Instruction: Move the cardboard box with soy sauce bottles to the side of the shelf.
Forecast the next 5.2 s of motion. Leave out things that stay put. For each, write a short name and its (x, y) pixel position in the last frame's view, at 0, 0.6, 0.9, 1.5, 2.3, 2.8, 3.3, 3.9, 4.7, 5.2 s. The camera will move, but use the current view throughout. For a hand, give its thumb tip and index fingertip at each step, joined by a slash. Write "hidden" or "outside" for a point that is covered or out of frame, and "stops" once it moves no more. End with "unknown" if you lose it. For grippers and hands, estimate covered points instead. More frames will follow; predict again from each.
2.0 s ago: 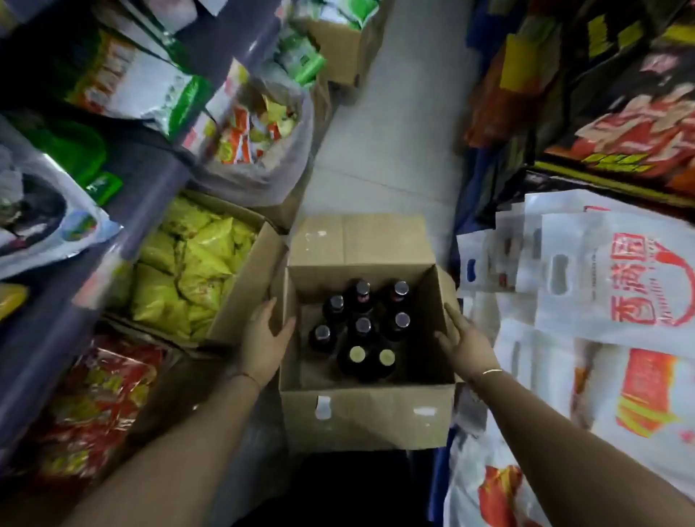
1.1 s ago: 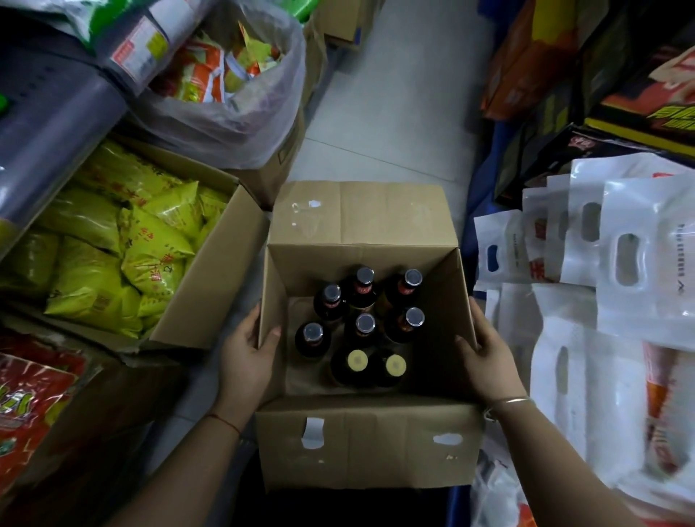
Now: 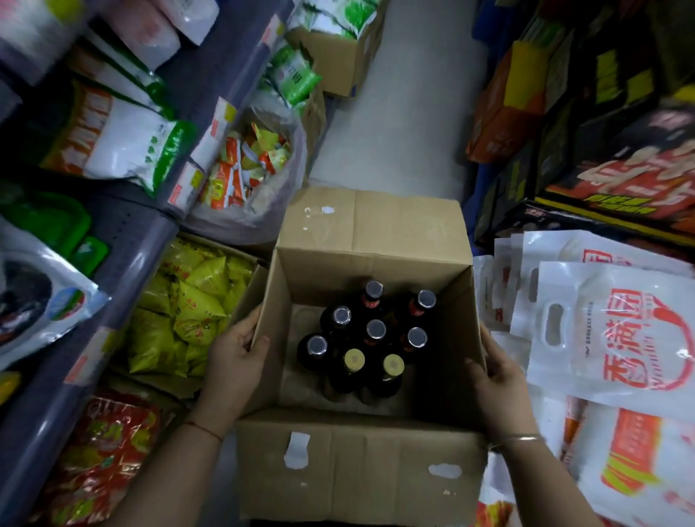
open cardboard box: (367, 348) (454, 45) outside outside outside outside outside outside outside outside
left hand: (262, 337)/(262, 304) outside outside outside outside outside outside outside outside outside
right hand: (469, 362)/(476, 317) outside outside outside outside outside outside outside outside outside

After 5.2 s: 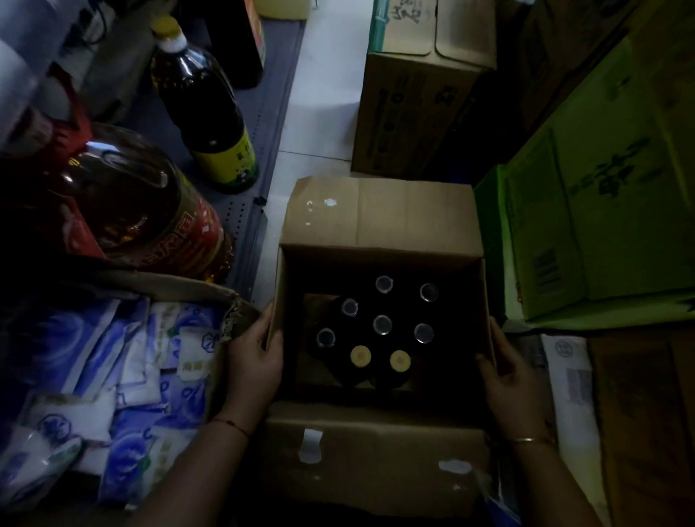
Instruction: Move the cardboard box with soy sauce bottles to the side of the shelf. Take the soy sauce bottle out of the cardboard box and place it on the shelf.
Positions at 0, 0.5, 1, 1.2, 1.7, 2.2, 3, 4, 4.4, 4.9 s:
gold-capped bottle with orange label: (357, 364) (357, 364) (357, 364) (357, 364) (363, 369) (365, 371) (370, 341) hidden hidden hidden
gold-capped bottle with orange label: (396, 368) (396, 368) (396, 368) (396, 368) (399, 370) (402, 374) (450, 339) hidden hidden hidden
left hand: (278, 331)/(275, 299) (281, 337)/(275, 306) (296, 352)/(277, 318) (338, 366)/(331, 336) (379, 387)/(369, 346) (378, 393)/(378, 365) (452, 381)/(433, 331) unknown
right hand: (478, 352)/(487, 314) (476, 360)/(487, 320) (490, 365)/(491, 335) (462, 375)/(464, 348) (394, 398)/(404, 354) (403, 397)/(404, 367) (561, 400)/(574, 338) unknown

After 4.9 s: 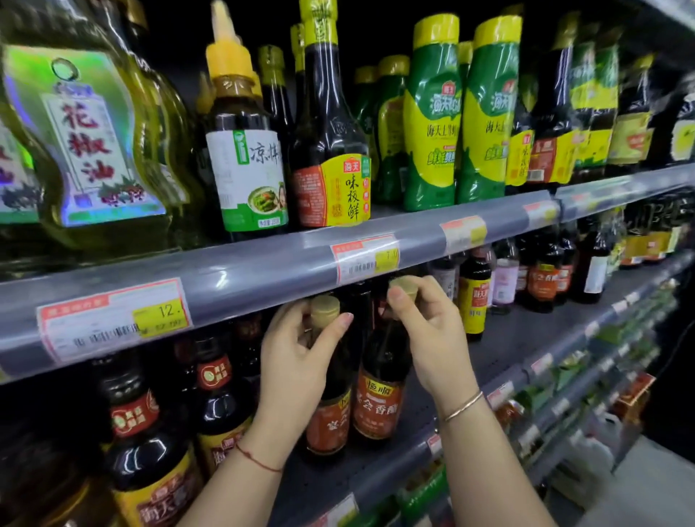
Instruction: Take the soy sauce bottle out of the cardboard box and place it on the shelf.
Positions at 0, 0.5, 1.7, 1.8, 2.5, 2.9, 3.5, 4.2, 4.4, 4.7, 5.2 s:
gold-capped bottle with orange label: (328, 386) (312, 395) (309, 387) (310, 386) (306, 392) (303, 394) stops
gold-capped bottle with orange label: (383, 369) (360, 381) (362, 371) (363, 371) (359, 370) (354, 373) (356, 374) (350, 379) stops
left hand: (347, 315)/(338, 303) (323, 313)/(313, 307) (351, 442)/(278, 390) (349, 441)/(286, 392) (330, 453)/(284, 395) (329, 448)/(270, 393) (331, 481)/(270, 416) (446, 520)/(444, 453) outside/(498, 525) outside outside
right hand: (388, 290)/(384, 287) (350, 298)/(343, 290) (352, 429)/(376, 370) (353, 429)/(375, 370) (359, 424)/(367, 366) (353, 427)/(362, 369) (351, 428)/(361, 371) (474, 518)/(486, 468) outside outside outside

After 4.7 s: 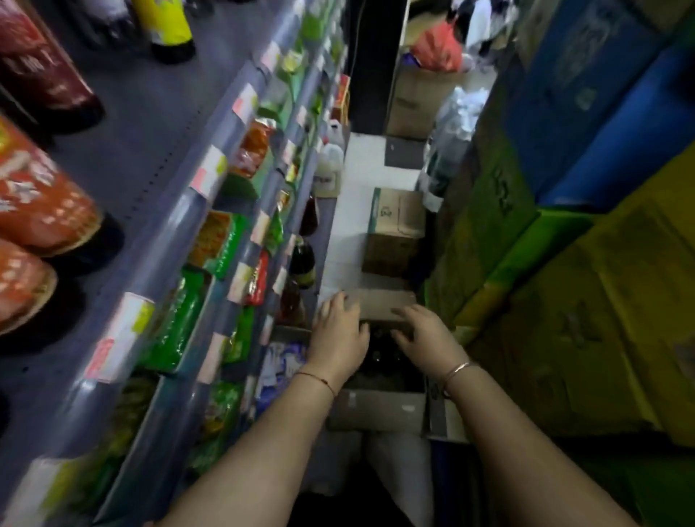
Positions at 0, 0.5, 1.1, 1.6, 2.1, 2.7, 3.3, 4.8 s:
soy sauce bottle with red label: hidden hidden (353, 359) (356, 358) (357, 350) (360, 252) (213, 14) outside
soy sauce bottle with white label: hidden (376, 354) (376, 358) (376, 359) (385, 348) (409, 243) outside outside
left hand: (365, 321)/(357, 298) (363, 355)/(361, 340) (357, 366)/(356, 354) (360, 363)/(357, 356) (361, 352)/(360, 341) (382, 234)/(363, 215) outside outside
right hand: (392, 333)/(392, 312) (388, 361)/(388, 352) (374, 367)/(378, 349) (372, 364)/(375, 355) (379, 349)/(381, 343) (409, 216)/(419, 201) outside outside

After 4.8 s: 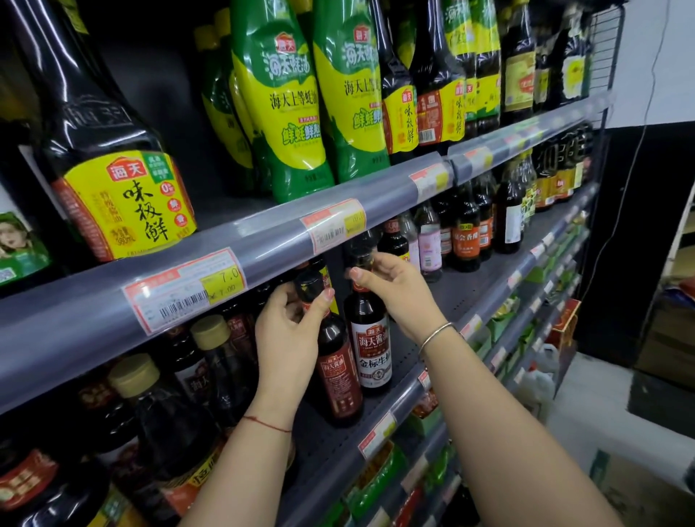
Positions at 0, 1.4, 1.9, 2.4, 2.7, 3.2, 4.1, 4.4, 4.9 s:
soy sauce bottle with red label: (332, 353) (323, 345) (327, 341) (325, 331) (323, 323) (323, 316) (324, 316) (329, 320) (333, 316)
soy sauce bottle with white label: (369, 324) (363, 326) (366, 322) (369, 316) (364, 311) (359, 302) (358, 302) (360, 303) (362, 296)
left hand: (332, 289)/(321, 284) (362, 378)/(312, 342) (359, 387)/(320, 348) (365, 369)/(318, 358) (365, 351)/(316, 350) (362, 331)/(313, 339) (365, 327)/(316, 336) (367, 335)/(313, 334) (443, 391)/(430, 365)
right hand: (350, 274)/(349, 260) (369, 355)/(364, 315) (369, 353)/(364, 318) (372, 346)/(364, 313) (367, 333)/(363, 303) (363, 319)/(357, 291) (361, 314)/(361, 291) (366, 317)/(365, 293) (449, 399)/(450, 373)

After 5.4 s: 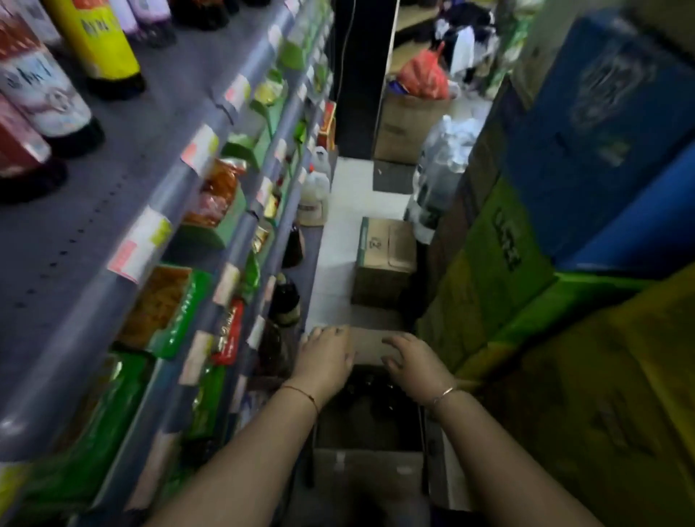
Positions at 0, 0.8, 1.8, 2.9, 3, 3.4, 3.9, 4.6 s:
soy sauce bottle with red label: hidden (350, 391) (344, 376) outside outside outside outside outside
soy sauce bottle with yellow label: hidden (368, 383) (383, 372) outside outside outside outside outside
left hand: (354, 349)/(348, 333) (357, 396)/(346, 381) (355, 378)/(350, 371) unknown
right hand: (383, 356)/(382, 338) (369, 394)/(373, 381) (371, 373)/(375, 365) outside outside outside outside outside

